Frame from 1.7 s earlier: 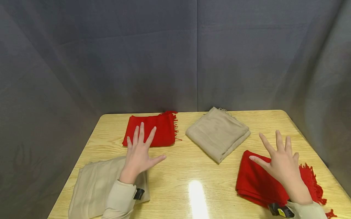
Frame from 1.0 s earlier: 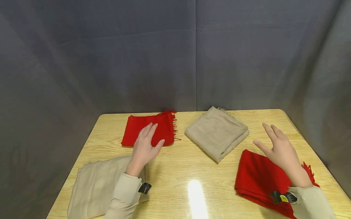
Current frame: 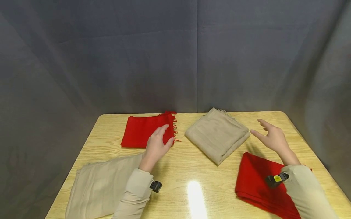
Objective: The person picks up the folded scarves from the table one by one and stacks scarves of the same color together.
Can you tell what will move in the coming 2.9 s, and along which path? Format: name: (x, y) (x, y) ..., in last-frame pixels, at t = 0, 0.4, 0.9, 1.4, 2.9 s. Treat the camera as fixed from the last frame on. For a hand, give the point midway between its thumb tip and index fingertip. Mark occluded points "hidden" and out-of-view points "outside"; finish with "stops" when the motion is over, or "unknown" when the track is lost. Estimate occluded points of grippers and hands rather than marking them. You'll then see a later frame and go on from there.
left hand: (172, 131) (178, 131) (182, 130) (185, 129) (189, 133)
right hand: (251, 124) (247, 122) (246, 119) (246, 118) (238, 116)

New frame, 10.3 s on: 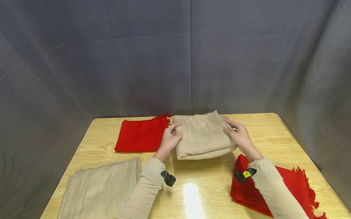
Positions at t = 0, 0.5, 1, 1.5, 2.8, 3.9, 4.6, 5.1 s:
folded beige scarf: (202, 135) (201, 136) (202, 137) (201, 138) (197, 142) (196, 147) (195, 149) (195, 152)
left hand: (181, 129) (181, 129) (180, 130) (179, 131) (175, 133) (171, 138) (171, 138) (170, 141)
right hand: (222, 123) (222, 125) (222, 127) (222, 128) (221, 132) (219, 138) (219, 140) (219, 144)

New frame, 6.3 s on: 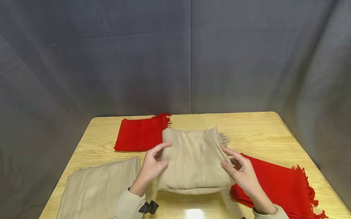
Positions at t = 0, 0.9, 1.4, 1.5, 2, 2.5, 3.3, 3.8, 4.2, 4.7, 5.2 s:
folded beige scarf: (194, 159) (191, 170) (191, 173) (191, 174) (190, 176) (188, 178) (187, 181) stops
left hand: (170, 150) (168, 161) (167, 163) (168, 164) (168, 165) (167, 168) (161, 172) (160, 173) (157, 178) (149, 174) (140, 173)
right hand: (219, 152) (216, 163) (215, 166) (215, 167) (213, 170) (211, 172) (214, 177) (216, 176) (211, 174) (199, 172) (189, 168)

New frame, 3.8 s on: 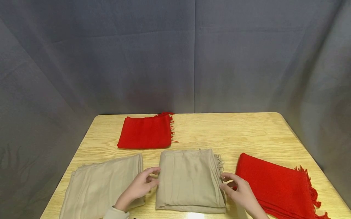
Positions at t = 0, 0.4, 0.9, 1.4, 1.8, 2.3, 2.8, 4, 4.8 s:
left hand: (162, 171) (159, 176) (151, 172) (143, 171) (133, 172) (124, 173) (118, 171) (100, 171) (94, 172)
right hand: (218, 175) (213, 173) (201, 170) (191, 167) (182, 166) (169, 171) (162, 167) (143, 172) (142, 172)

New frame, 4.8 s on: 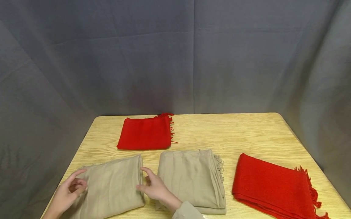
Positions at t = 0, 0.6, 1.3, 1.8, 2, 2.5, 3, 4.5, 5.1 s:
left hand: (94, 173) (90, 176) (86, 177) (87, 176) (87, 175) (88, 175) (88, 175) (89, 172) (90, 170)
right hand: (141, 173) (139, 172) (136, 173) (133, 174) (133, 174) (133, 176) (132, 176) (134, 175) (136, 173)

